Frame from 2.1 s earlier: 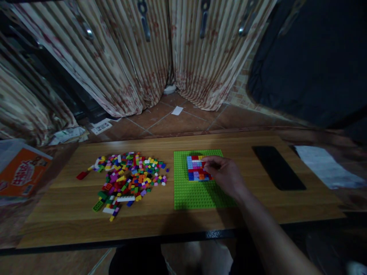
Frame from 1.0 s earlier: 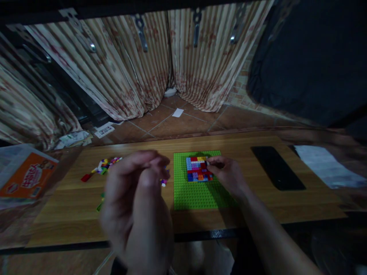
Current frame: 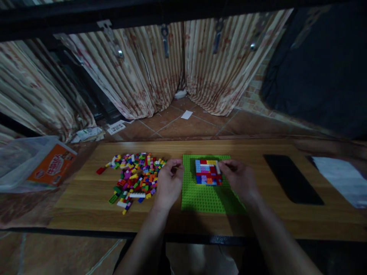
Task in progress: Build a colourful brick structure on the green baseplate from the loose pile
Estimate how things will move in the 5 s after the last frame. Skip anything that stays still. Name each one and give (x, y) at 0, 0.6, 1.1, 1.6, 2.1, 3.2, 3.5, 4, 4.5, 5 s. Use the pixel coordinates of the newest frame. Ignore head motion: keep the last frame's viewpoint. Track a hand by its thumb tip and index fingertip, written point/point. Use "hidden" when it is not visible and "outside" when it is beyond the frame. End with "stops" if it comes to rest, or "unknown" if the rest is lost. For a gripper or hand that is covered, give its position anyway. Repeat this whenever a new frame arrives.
small blue brick: (172, 168) (172, 168) (185, 167) (201, 167) (225, 159) (218, 173) stops
left hand: (184, 167)/(184, 163) (167, 171)/(173, 164) (177, 166)/(181, 162) (201, 172)/(206, 164) (199, 171)/(201, 162) (196, 172)/(200, 165) (196, 173)/(200, 166) (215, 181)/(217, 170) (217, 175)/(221, 172) (217, 175)/(222, 174)
right hand: (219, 164)/(218, 166) (211, 162)/(210, 164) (222, 158)/(221, 160) (204, 170)/(202, 167) (223, 161)/(224, 159) (219, 174)/(219, 171) (219, 175)/(219, 172) (218, 176)/(218, 171) (220, 173)/(219, 169) (219, 171)/(220, 169)

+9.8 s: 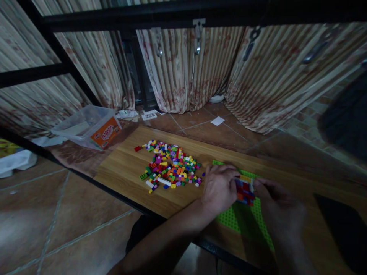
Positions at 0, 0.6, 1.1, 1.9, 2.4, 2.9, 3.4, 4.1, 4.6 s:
long white brick: (164, 182) hidden hidden (221, 177) (226, 182) (193, 179) stops
small yellow brick: hidden hidden hidden hidden hidden hidden hidden (217, 167) (247, 174)
left hand: (233, 179)/(243, 177) (180, 144)/(183, 139) (182, 144)/(184, 140) (218, 166)/(218, 166) (217, 162)/(221, 160) (185, 159)/(192, 154) (165, 164)/(169, 162) (221, 168)/(221, 164) (227, 174)/(227, 169)
right hand: (257, 182)/(255, 181) (172, 185)/(166, 179) unknown

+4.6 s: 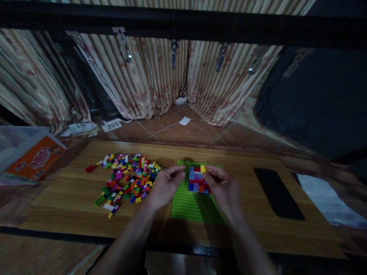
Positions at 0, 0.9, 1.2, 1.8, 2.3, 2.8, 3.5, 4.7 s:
long white brick: (157, 188) (157, 188) (157, 188) (157, 188) (157, 188) (157, 188) (157, 188) (206, 177)
small yellow brick: (203, 169) (209, 174) (209, 174) (210, 175) hidden hidden hidden hidden
left hand: (186, 174)/(188, 168) (188, 178)/(192, 175) (187, 179)/(191, 175) (187, 179)/(191, 175) (186, 179)/(190, 174) (185, 178)/(190, 174) (151, 157)/(153, 152) (183, 174)/(185, 173)
right hand: (204, 174)/(202, 168) (209, 177)/(207, 171) (209, 178)/(207, 172) (207, 180)/(207, 172) (210, 173)/(209, 172) (209, 174)/(207, 173) (170, 186)/(168, 182) (213, 180)/(210, 178)

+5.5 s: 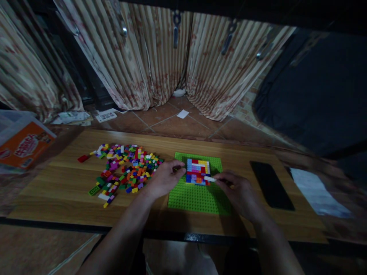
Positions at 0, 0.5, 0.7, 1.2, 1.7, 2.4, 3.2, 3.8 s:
long white brick: (210, 180) (202, 177) (171, 185) (152, 187) stops
small lime green brick: hidden hidden hidden hidden hidden (189, 170) (208, 181) (200, 175)
left hand: (185, 170)/(187, 168) (179, 162)/(183, 160) (170, 156)/(175, 155) (132, 157)/(133, 150) (140, 150)/(143, 148) (192, 171)/(194, 163) (184, 170)/(187, 165) (186, 172)/(190, 169)
right hand: (217, 180)/(212, 180) (208, 181)/(204, 179) (179, 186)/(175, 186) (161, 186)/(156, 187) (168, 182)/(162, 183) (191, 176)/(187, 167) (211, 183)/(206, 180) (207, 184)/(203, 177)

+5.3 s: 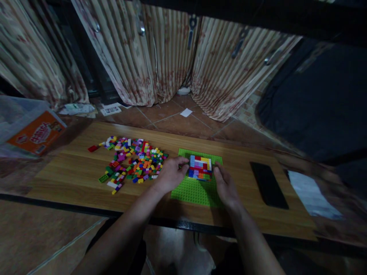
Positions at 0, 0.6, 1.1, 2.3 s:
left hand: (188, 167)/(191, 165) (188, 167)/(192, 165) (173, 156)/(177, 153) (144, 139)/(145, 134)
right hand: (215, 169)/(213, 163) (208, 172)/(211, 162) (211, 171)/(211, 164) (170, 160)/(167, 153)

